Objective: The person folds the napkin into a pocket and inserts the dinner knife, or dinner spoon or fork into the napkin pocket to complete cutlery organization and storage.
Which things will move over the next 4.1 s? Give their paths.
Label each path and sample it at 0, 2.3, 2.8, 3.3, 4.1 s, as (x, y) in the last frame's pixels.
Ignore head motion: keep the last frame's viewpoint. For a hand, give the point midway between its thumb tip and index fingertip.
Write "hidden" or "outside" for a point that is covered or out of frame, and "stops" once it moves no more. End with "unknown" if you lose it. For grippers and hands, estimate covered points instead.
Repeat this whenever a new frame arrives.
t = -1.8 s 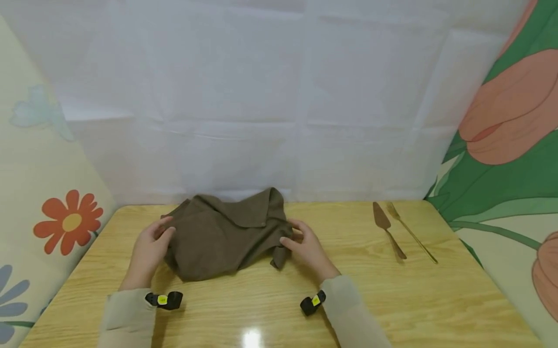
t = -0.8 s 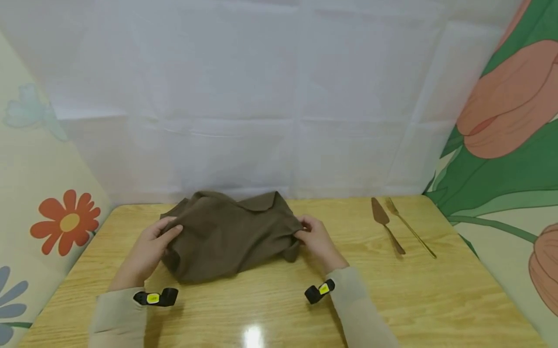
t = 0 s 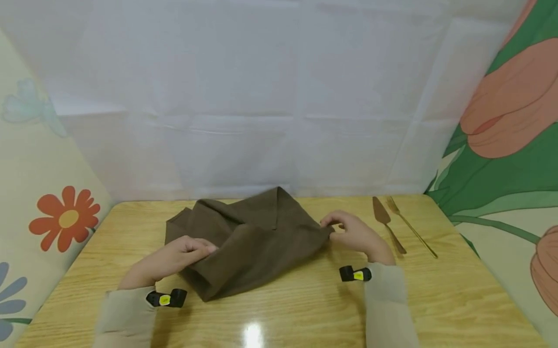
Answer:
brown cloth napkin: (242, 244) (240, 255) (239, 258) (234, 259) (232, 258)
right hand: (306, 229) (295, 244) (260, 215) stops

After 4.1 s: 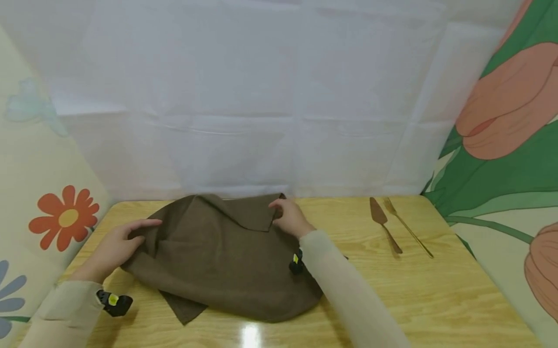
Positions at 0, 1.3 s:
left hand: (139, 227) (122, 211)
right hand: (254, 213) (297, 184)

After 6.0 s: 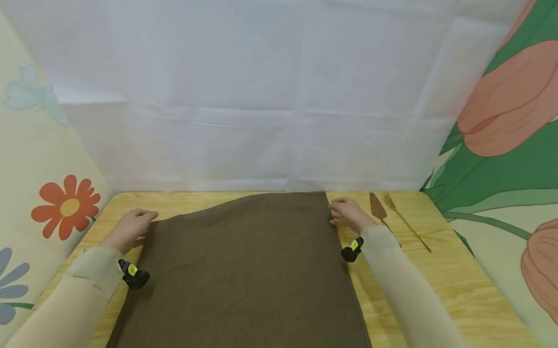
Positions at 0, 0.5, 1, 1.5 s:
right hand: (311, 204) (307, 203) (317, 200) (308, 188)

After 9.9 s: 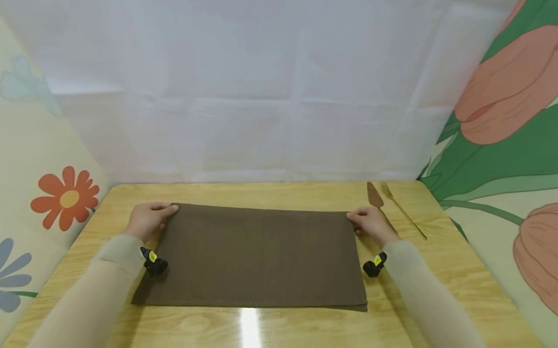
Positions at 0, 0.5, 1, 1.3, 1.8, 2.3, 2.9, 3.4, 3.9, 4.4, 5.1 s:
brown cloth napkin: (258, 257) (258, 255) (258, 255) (258, 255) (258, 255) (257, 259) (255, 259) (248, 242) stops
left hand: (162, 207) (167, 199) (249, 215) (254, 231) (219, 231) (195, 238) (179, 236) (174, 225) (201, 236) (274, 271) (334, 273)
right hand: (327, 216) (327, 208) (268, 217) (261, 226) (281, 230) (299, 238) (315, 247) (308, 226) (307, 221) (320, 201) (320, 201)

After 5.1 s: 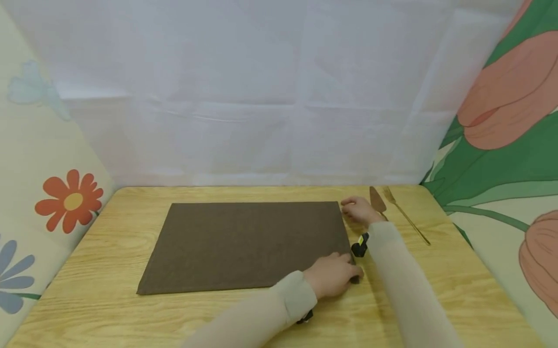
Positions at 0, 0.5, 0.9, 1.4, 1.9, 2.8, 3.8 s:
brown cloth napkin: (252, 245) (253, 245) (254, 247) (253, 246) (253, 246) (254, 245) (270, 243)
left hand: (337, 278) (335, 277) (337, 282) (341, 280) (336, 273) (340, 269) (337, 250)
right hand: (323, 205) (322, 204) (319, 205) (322, 207) (320, 206) (322, 206) (331, 182)

